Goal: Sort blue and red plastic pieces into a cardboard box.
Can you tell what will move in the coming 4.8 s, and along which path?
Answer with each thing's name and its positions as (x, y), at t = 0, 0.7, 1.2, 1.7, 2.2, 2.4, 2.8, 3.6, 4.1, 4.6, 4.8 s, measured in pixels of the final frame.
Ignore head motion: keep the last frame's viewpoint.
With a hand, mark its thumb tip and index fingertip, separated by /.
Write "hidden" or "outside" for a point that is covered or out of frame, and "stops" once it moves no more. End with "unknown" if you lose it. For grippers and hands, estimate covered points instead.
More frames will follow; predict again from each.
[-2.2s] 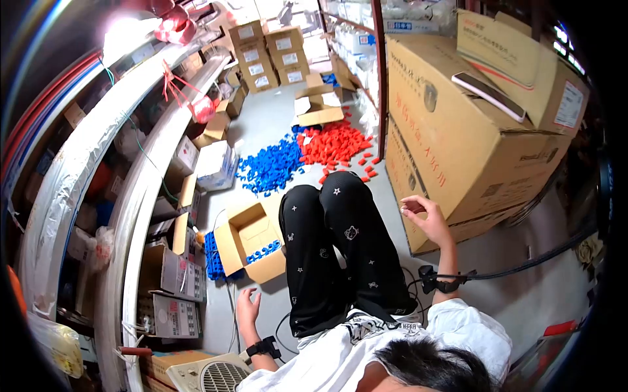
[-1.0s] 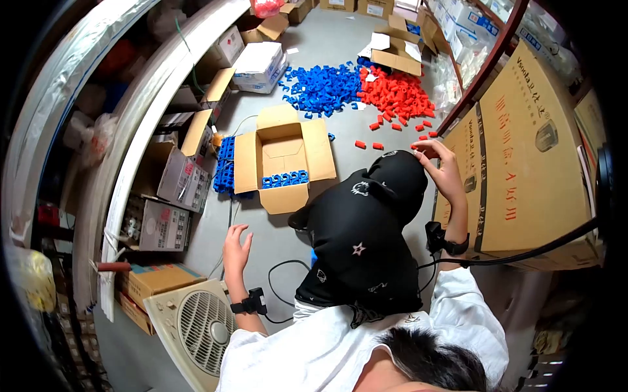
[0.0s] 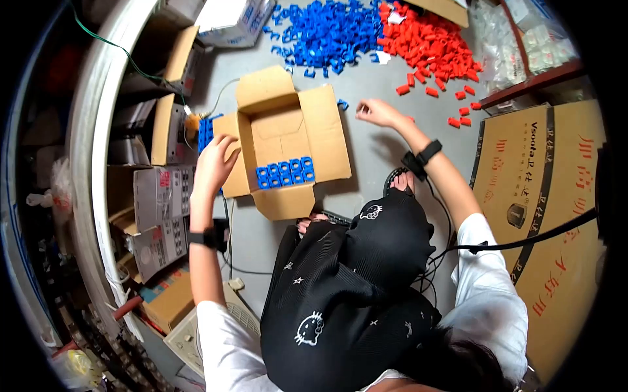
blue plastic clip: (342, 104) (343, 93) (299, 123) (300, 133) (304, 136) (302, 144) (279, 163) (279, 167) stops
blue plastic clip: hidden hidden hidden hidden (363, 94) (344, 105) (284, 162) (284, 164) (289, 168) stops
left hand: (238, 148)/(235, 138) (307, 105)/(308, 101) (297, 102)/(311, 104) (295, 121)/(304, 120) (305, 123)/(305, 125) (297, 129)/(303, 133) (269, 154)/(278, 150) (277, 161)/(280, 157) (283, 167)/(284, 162) (289, 166)/(286, 161) (288, 168)/(281, 159)
right hand: (355, 114)/(358, 108) (342, 93)/(346, 90) (304, 105)/(304, 96) (339, 80)/(335, 70) (360, 96)/(363, 86) (342, 111)/(343, 97) (288, 168)/(281, 156) (286, 169)/(277, 156) (290, 178)/(281, 163) (295, 172)/(290, 160) (294, 172)/(288, 159)

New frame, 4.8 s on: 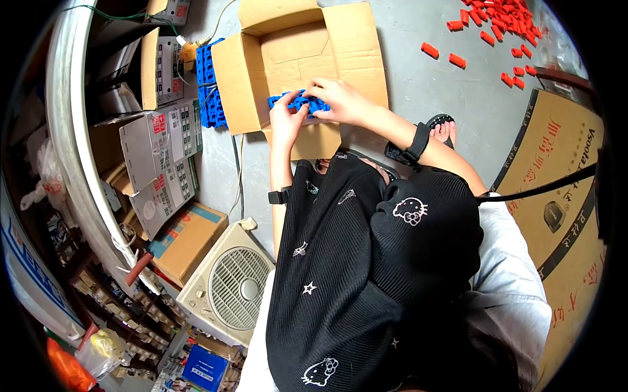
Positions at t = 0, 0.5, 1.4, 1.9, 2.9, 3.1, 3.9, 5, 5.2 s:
blue plastic clip: (302, 103) (308, 102) (318, 78) (324, 77) (328, 78) stops
blue plastic clip: (314, 104) (318, 101) (323, 76) (330, 76) stops
left hand: (308, 102)/(300, 89) (309, 102)/(305, 93) (320, 74)/(317, 68) (325, 76)/(321, 68) (328, 79)/(324, 69) (332, 79)/(330, 68) (315, 72)/(311, 58) (321, 72)/(316, 62) (329, 65)/(323, 56)
right hand: (317, 109)/(309, 93) (320, 106)/(312, 90) (339, 76)/(337, 58) (345, 69)/(344, 58) (346, 67)/(344, 59) (358, 48)/(357, 42) outside (394, 18)/(392, 7) (398, 22)/(397, 14)

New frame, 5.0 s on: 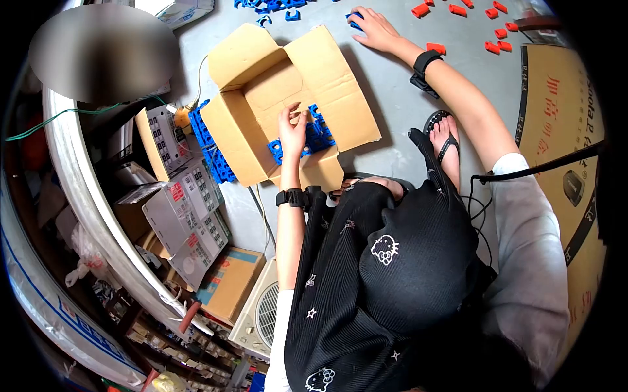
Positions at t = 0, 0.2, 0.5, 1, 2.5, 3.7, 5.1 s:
blue plastic clip: (355, 24) (366, 29) (329, 55) (277, 145) (300, 134) (292, 124) (294, 113)
blue plastic clip: (353, 16) (359, 21) (318, 45) (297, 100) (310, 133) (294, 120) (300, 110)
left hand: (305, 109)/(298, 100) (308, 103)/(301, 94) (297, 101)/(291, 89) (265, 139)/(270, 132) (299, 132)/(295, 126) (290, 118)/(288, 114) (292, 110)/(284, 106)
right hand: (357, 28)/(351, 17) (363, 30)/(359, 22) (326, 59)/(322, 49) (299, 118)/(301, 104) (317, 136)/(301, 120) (326, 122)/(307, 101) (324, 126)/(311, 110)

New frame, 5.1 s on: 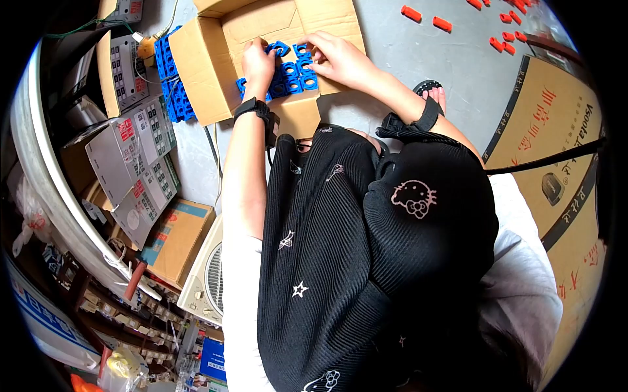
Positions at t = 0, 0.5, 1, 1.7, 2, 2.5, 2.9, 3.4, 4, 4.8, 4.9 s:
blue plastic stool: hidden hidden hidden hidden hidden hidden (333, 265) (333, 265) (333, 265) (404, 193) (403, 191)
left hand: (273, 47)/(264, 41) (278, 44)/(274, 39) (285, 51)/(282, 42) (250, 55)/(246, 41) (235, 111)/(230, 100) (256, 210)/(251, 200) (241, 210)/(235, 200) (250, 177)/(251, 167) (309, 195)/(308, 184) (355, 177)/(354, 184) (368, 164)/(366, 170)
right hand: (312, 62)/(303, 42) (317, 58)/(308, 39) (315, 58)/(306, 42) (351, 43)/(346, 24) (453, 79)/(455, 61) (499, 178)/(508, 166) (530, 209)/(546, 191) (558, 244)/(568, 234) unknown

